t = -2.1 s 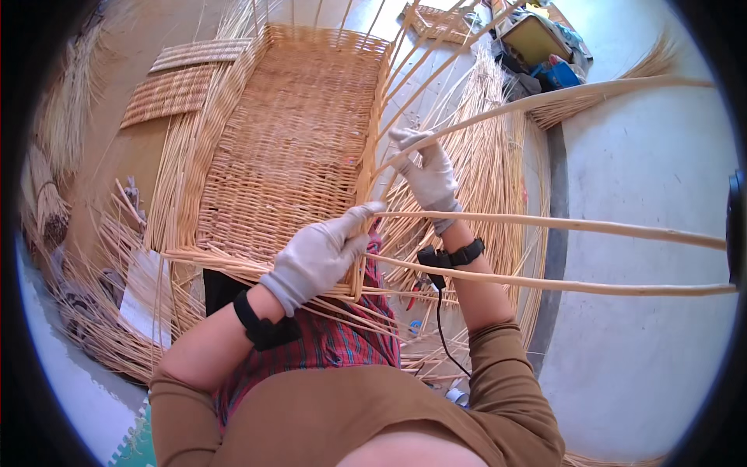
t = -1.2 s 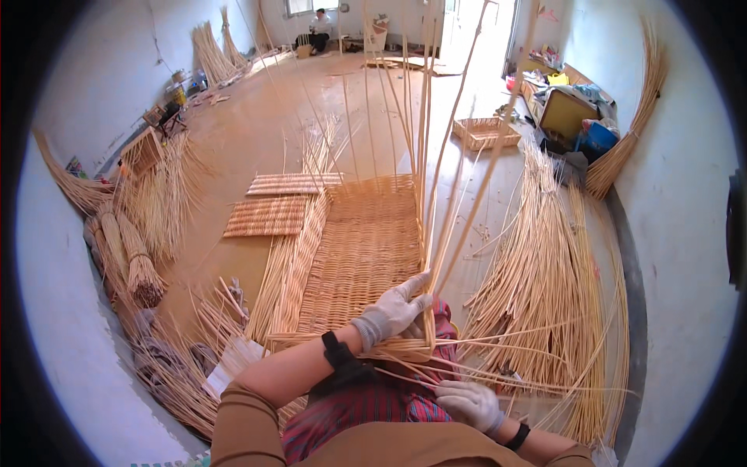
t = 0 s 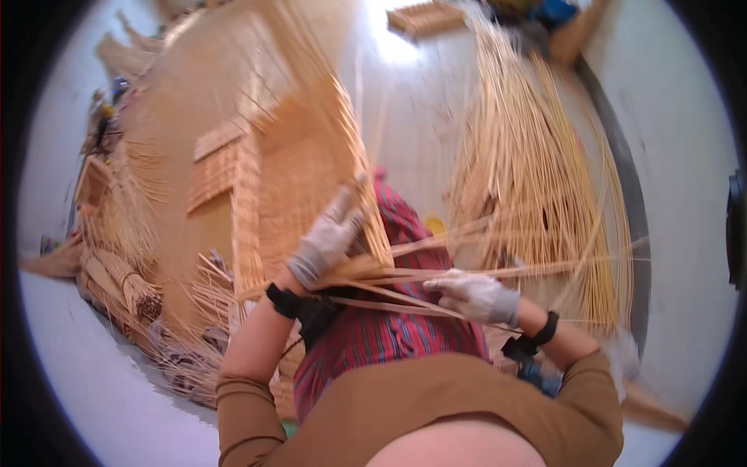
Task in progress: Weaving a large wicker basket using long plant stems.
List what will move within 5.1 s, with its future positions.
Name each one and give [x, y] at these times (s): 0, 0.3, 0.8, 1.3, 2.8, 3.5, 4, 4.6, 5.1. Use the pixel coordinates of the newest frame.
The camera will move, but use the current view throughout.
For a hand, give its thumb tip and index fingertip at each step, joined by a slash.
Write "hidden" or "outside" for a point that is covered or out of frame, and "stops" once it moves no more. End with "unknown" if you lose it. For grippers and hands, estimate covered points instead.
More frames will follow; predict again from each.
large unfinished wicker basket: [306, 193] [336, 190] [330, 184] [333, 181] [337, 179] [322, 180] [321, 183] [333, 192] [341, 185]
left hand: [366, 210]/[364, 179] [379, 217]/[376, 188] [376, 223]/[371, 183] [378, 227]/[373, 193] [392, 225]/[385, 205] [397, 231]/[395, 198] [389, 209]/[400, 207] [406, 224]/[409, 203] [387, 210]/[390, 210]
right hand: [443, 305]/[429, 285] [456, 252]/[451, 245] [418, 252]/[425, 253] [379, 192]/[385, 154] [360, 185]/[373, 175] [312, 293]/[315, 288] [383, 232]/[374, 185] [431, 147]/[430, 145] [433, 190]/[434, 172]

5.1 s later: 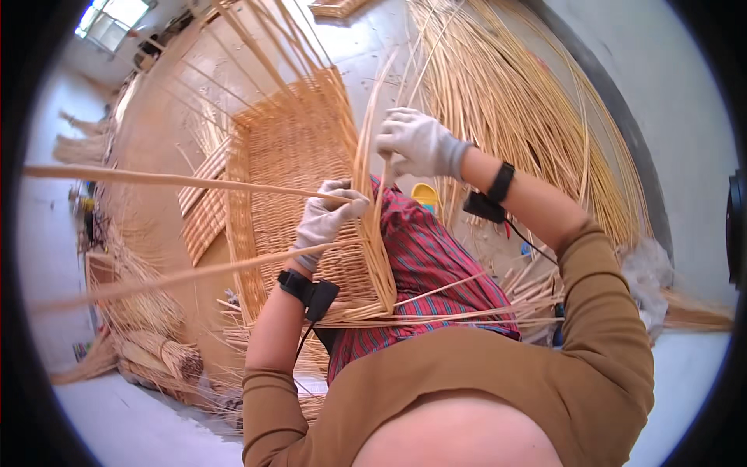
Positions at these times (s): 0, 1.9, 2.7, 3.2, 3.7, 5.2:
left hand: [359, 206]/[362, 204] [361, 211]/[350, 188] [340, 193]/[366, 183] [373, 186]/[365, 171] [365, 183]/[376, 182] [375, 181]/[365, 162]
right hand: [396, 170]/[390, 153] [372, 206]/[361, 205] [344, 219]/[352, 162] [372, 110]/[371, 98] [393, 152]/[393, 140] [366, 168]/[371, 152]

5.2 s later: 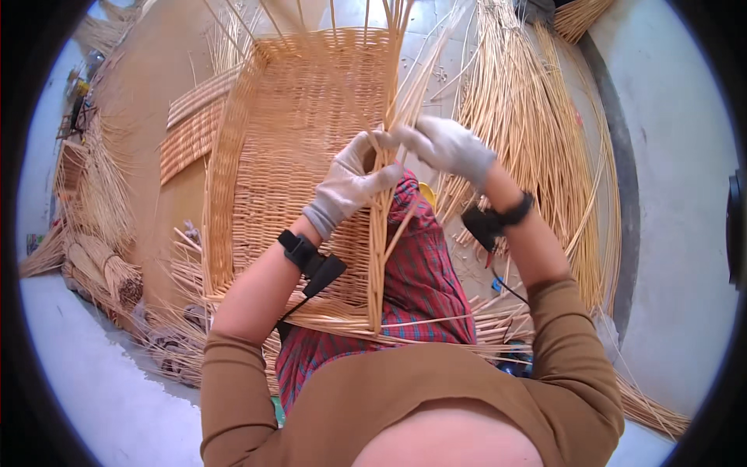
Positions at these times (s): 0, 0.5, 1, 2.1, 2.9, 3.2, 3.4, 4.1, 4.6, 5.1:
large unfinished wicker basket: [303, 169] [313, 161] [312, 165] [309, 164] [307, 155] [308, 151] [309, 154] [305, 144] [295, 147] [298, 155]
left hand: [396, 173]/[390, 147] [370, 195]/[371, 170] [386, 170]/[389, 149] [385, 137]/[392, 136] [372, 141]/[377, 132] [367, 138]/[373, 131] [368, 136]/[374, 133] [381, 140]/[387, 104] [389, 143]/[376, 126] [385, 145]/[372, 97]
right hand: [388, 153]/[397, 137] [354, 231]/[342, 223] [330, 206]/[317, 216] [379, 90]/[363, 37] [411, 142]/[412, 129] [401, 115]/[408, 111] [407, 127]/[411, 118] [403, 36]/[397, 29] [332, 227]/[370, 197] [419, 114]/[404, 129]

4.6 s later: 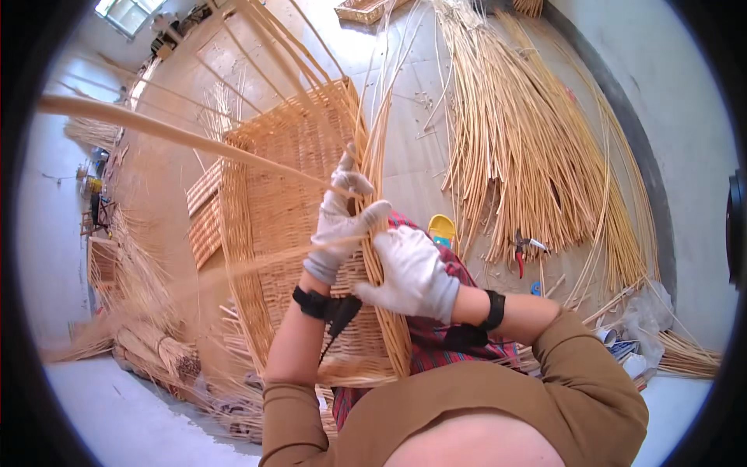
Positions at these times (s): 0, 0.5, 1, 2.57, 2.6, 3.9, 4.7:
large unfinished wicker basket: [306, 228] [312, 232] [307, 239] [303, 256] [304, 253] [304, 236] [312, 225]
left hand: [385, 202]/[370, 189] [384, 203]/[361, 161] [384, 196]/[381, 182] [351, 162]/[368, 160] [343, 157]/[361, 155] [373, 153]/[383, 149] [335, 158]/[331, 127]
right hand: [356, 288]/[383, 253] [399, 173]/[390, 190] [388, 232]/[375, 232] [404, 198]/[404, 187] [407, 185]/[407, 177] [406, 133]/[409, 114] [389, 108]/[395, 110]

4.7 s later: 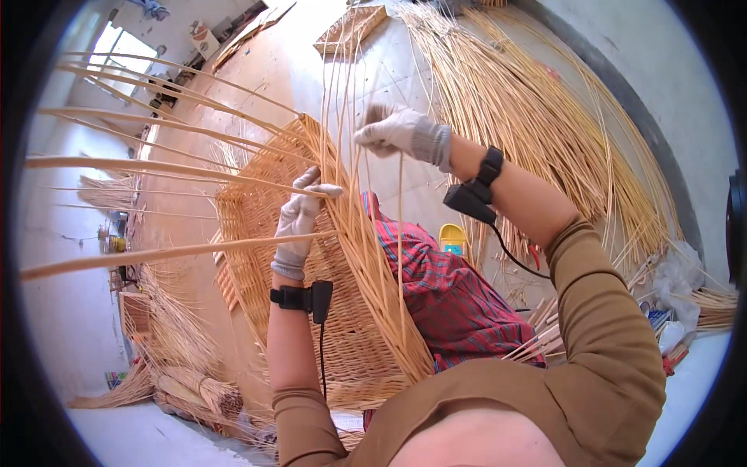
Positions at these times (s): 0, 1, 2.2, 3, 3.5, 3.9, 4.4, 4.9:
large unfinished wicker basket: [309, 257] [328, 246] [347, 207] [309, 297] [297, 326] [299, 315] [292, 321] [301, 327]
left hand: [316, 193]/[311, 166] [326, 217]/[330, 188] [286, 248]/[261, 212] [350, 244]/[369, 220] [345, 288]/[348, 240] [362, 250]/[364, 236] [357, 259]/[368, 241] [357, 261]/[374, 248]
right hand: [355, 137]/[362, 137] [346, 127]/[342, 119] [391, 188]/[399, 165] [377, 277]/[349, 230] [335, 324]/[314, 299] [355, 284]/[345, 284] [319, 335]/[306, 310] [300, 210]/[241, 169]

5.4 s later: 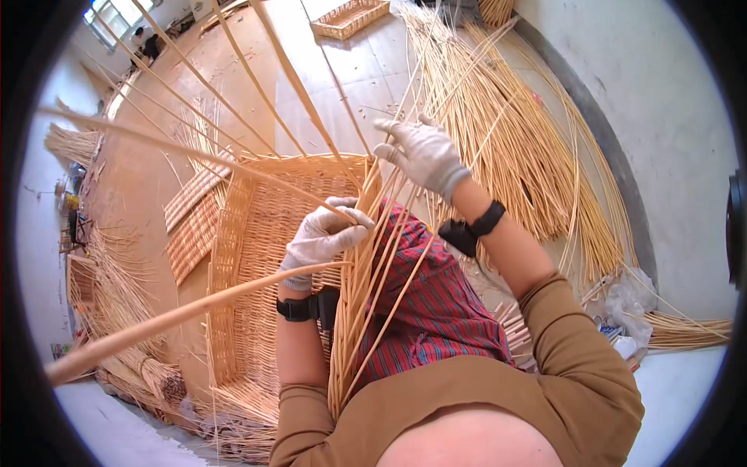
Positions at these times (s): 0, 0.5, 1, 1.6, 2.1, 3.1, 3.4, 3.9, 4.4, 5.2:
large unfinished wicker basket: [286, 274] [282, 276] [287, 272] [295, 264] [300, 269] [283, 289] [288, 286] [290, 275] [288, 281] [303, 282]
left hand: [364, 233]/[364, 228] [358, 220]/[361, 220] [358, 226]/[367, 211] [362, 221]/[371, 203] [375, 233]/[368, 217] [377, 236]/[375, 210] [347, 222]/[364, 204] [357, 213]/[365, 198] [329, 210]/[343, 205] [377, 217]/[379, 199]
right hand: [379, 147]/[383, 123] [396, 215]/[399, 196] [366, 178]/[361, 149] [405, 140]/[426, 130] [360, 181]/[370, 168] [292, 311]/[291, 305] [327, 231]/[344, 188] [348, 238]/[344, 157] [337, 227]/[354, 154] [420, 144]/[422, 145]

